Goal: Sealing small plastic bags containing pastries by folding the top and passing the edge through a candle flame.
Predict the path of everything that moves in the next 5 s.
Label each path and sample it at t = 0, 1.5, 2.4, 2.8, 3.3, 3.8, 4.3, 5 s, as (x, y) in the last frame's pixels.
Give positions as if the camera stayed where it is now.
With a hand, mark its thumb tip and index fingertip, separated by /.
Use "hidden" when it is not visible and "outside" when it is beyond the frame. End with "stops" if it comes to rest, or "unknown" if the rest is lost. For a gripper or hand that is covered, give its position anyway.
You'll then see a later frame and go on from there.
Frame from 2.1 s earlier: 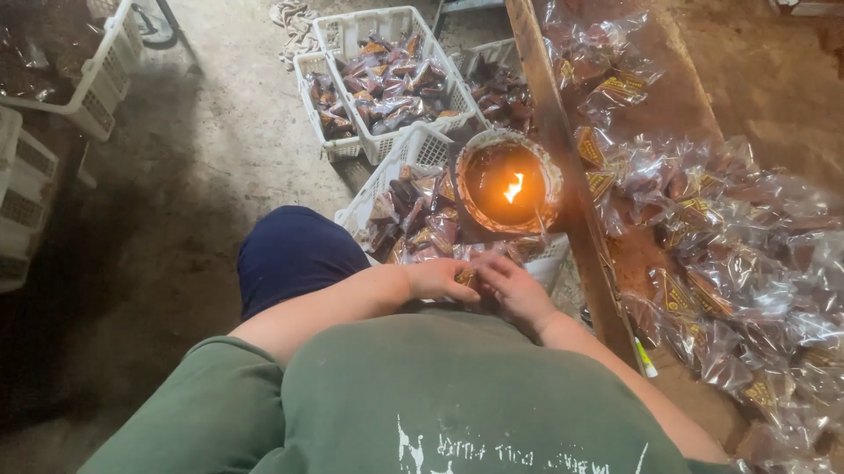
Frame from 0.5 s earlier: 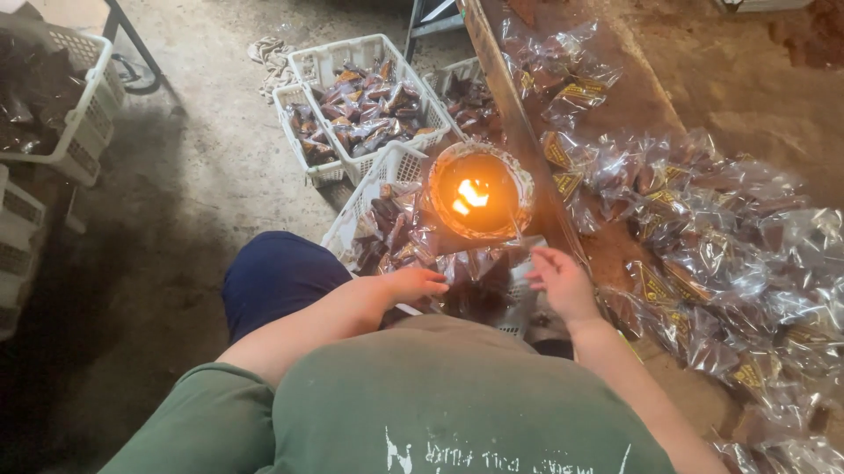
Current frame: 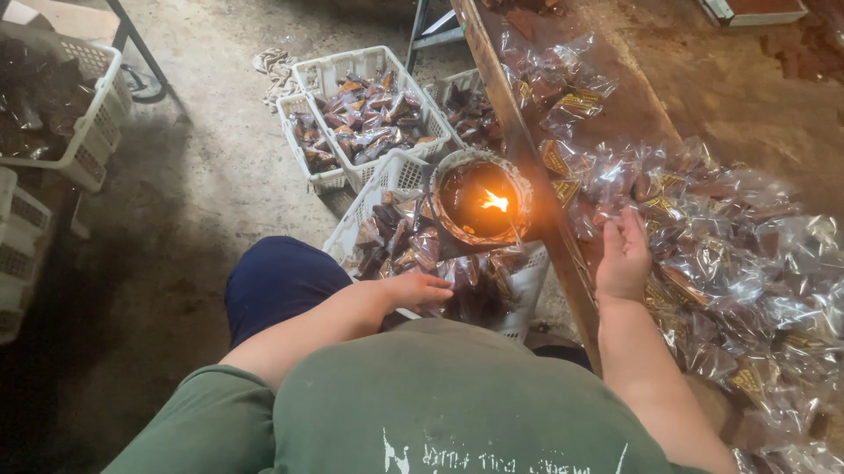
pastry in clear bag with yellow label: (613, 200) (462, 282) (469, 272) (481, 251) (453, 290) hidden hidden hidden
pastry in clear bag with yellow label: hidden hidden hidden hidden hidden (608, 188) (598, 199) (475, 286)
left hand: (450, 293)/(448, 285) (453, 266)/(449, 265) (436, 243)/(438, 224) (461, 277)/(459, 287) (453, 282)/(447, 280) (444, 280)/(440, 274) (448, 286)/(447, 281) (461, 303)/(461, 282)
right hand: (607, 228)/(625, 213) (491, 282)/(489, 286) (472, 261)/(472, 267) (482, 223)/(484, 234) (512, 257)/(515, 257) (588, 224)/(599, 216) (614, 215)/(619, 204) (485, 286)/(507, 246)

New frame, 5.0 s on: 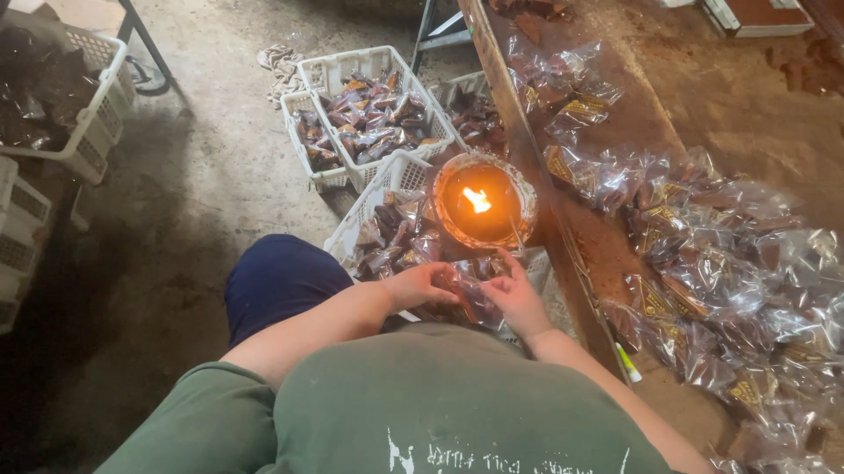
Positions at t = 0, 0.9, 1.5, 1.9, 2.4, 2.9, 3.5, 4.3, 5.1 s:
pastry in clear bag with yellow label: (472, 288) (466, 289) (455, 289) (487, 253) (467, 278) hidden hidden hidden hidden
pastry in clear bag with yellow label: hidden hidden hidden hidden hidden hidden (654, 261) (464, 289) (457, 286)
left hand: (458, 304)/(458, 283) (461, 317)/(459, 300) (463, 275)/(476, 270) (432, 239)/(443, 238) (460, 276)/(465, 254) (427, 260)/(421, 248) (440, 281)/(440, 279) (460, 304)/(470, 280) (450, 270)/(444, 266)
right hand: (482, 288)/(505, 249) (484, 262)/(485, 251) (457, 294)/(453, 290) (489, 229)/(495, 238) (460, 268)/(462, 285) (565, 249)/(568, 243) (639, 281)/(659, 277) (482, 301)/(479, 283) (489, 282)/(487, 282)

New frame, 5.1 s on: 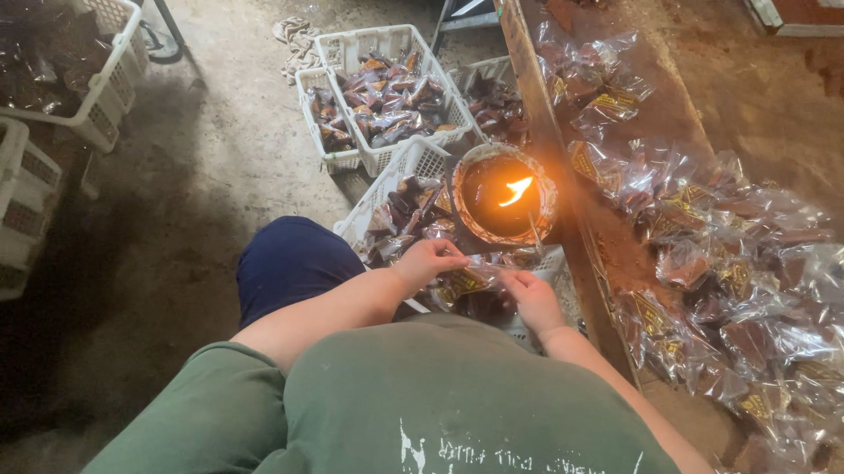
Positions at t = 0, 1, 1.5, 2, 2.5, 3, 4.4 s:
pastry in clear bag with yellow label: (682, 266) (682, 266) (682, 266) (682, 266) (682, 266) (652, 262) (471, 285)
left hand: (463, 263)/(457, 258) (450, 233)/(445, 209) (468, 275)/(470, 268) (459, 286)/(459, 273) (457, 288)/(458, 281) (467, 294)/(466, 286) (474, 284)/(472, 281)
right hand: (502, 277)/(500, 277) (485, 259)/(483, 265) (499, 245)/(496, 256) (534, 280)/(523, 281) (676, 272)/(702, 263) (626, 269)/(677, 242) (474, 302)/(482, 273)

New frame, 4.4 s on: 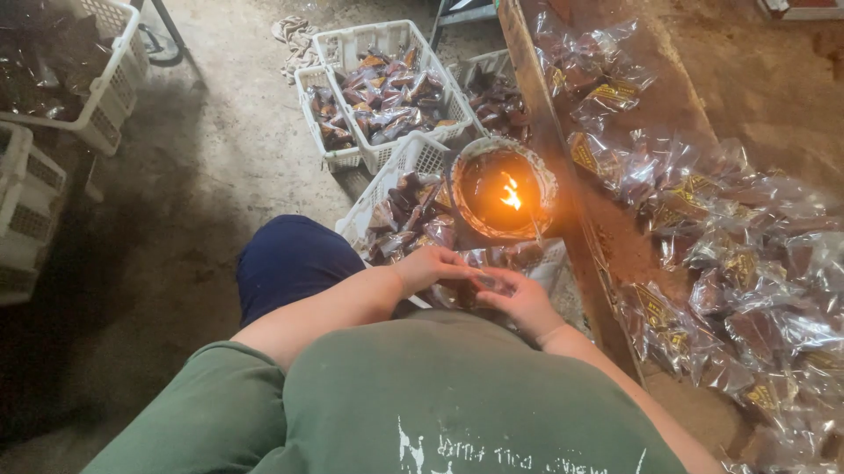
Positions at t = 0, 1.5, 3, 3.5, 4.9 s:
pastry in clear bag with yellow label: hidden hidden (685, 257) (680, 267) (489, 291)
left hand: (475, 278)/(473, 274) (470, 265)/(471, 246) (441, 273)/(437, 275) (441, 278)/(437, 276) (509, 283)/(500, 281)
right hand: (476, 296)/(483, 266) (485, 270)/(488, 282) (672, 258)/(706, 253) (668, 273)/(694, 269) (511, 294)/(513, 282)

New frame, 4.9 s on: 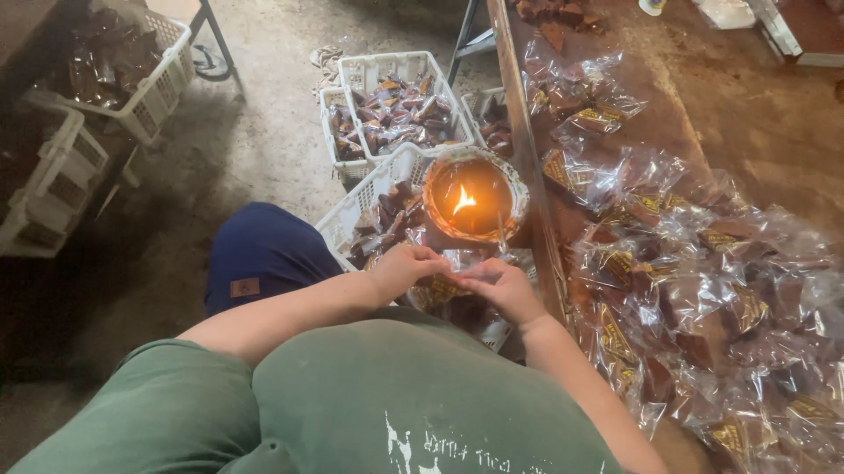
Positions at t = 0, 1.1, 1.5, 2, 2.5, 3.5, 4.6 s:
pastry in clear bag with yellow label: (442, 282) (454, 248) (475, 269) (460, 287) hidden hidden hidden
pastry in clear bag with yellow label: hidden hidden hidden (589, 248) (581, 257) (462, 283) (467, 277)
left hand: (452, 270)/(447, 269) (465, 223)/(463, 242) (464, 270)/(465, 255) (458, 270)/(448, 259) (452, 276)/(454, 270) (455, 269)/(450, 266) (478, 291)/(468, 284)
right hand: (455, 282)/(460, 271) (513, 239)/(509, 234) (497, 241)/(492, 250) (557, 248)/(575, 233) (571, 277)/(578, 256) (505, 249)/(504, 235) (473, 257)/(471, 259)

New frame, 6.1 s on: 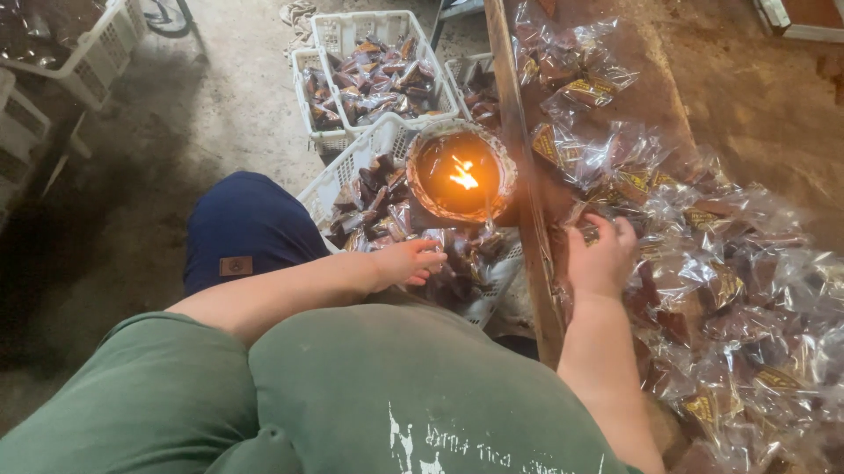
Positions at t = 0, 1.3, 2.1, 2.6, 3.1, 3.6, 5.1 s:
pastry in clear bag with yellow label: (592, 229) (440, 272) (419, 214) (399, 239) hidden hidden hidden
pastry in clear bag with yellow label: hidden (593, 223) (593, 223) (593, 223) (587, 221) (412, 250) (429, 218)
left hand: (446, 255)/(436, 244) (437, 270)/(442, 248) (409, 246)/(413, 240) (406, 241)/(417, 229) (395, 232)/(395, 226) (405, 266)/(422, 248) (401, 248)/(407, 239)
right hand: (565, 231)/(585, 222) (458, 256)/(460, 269) (450, 189)/(448, 200) (406, 227)/(413, 257) (562, 234)/(592, 208) (423, 244)/(450, 198) (439, 189)/(439, 197)

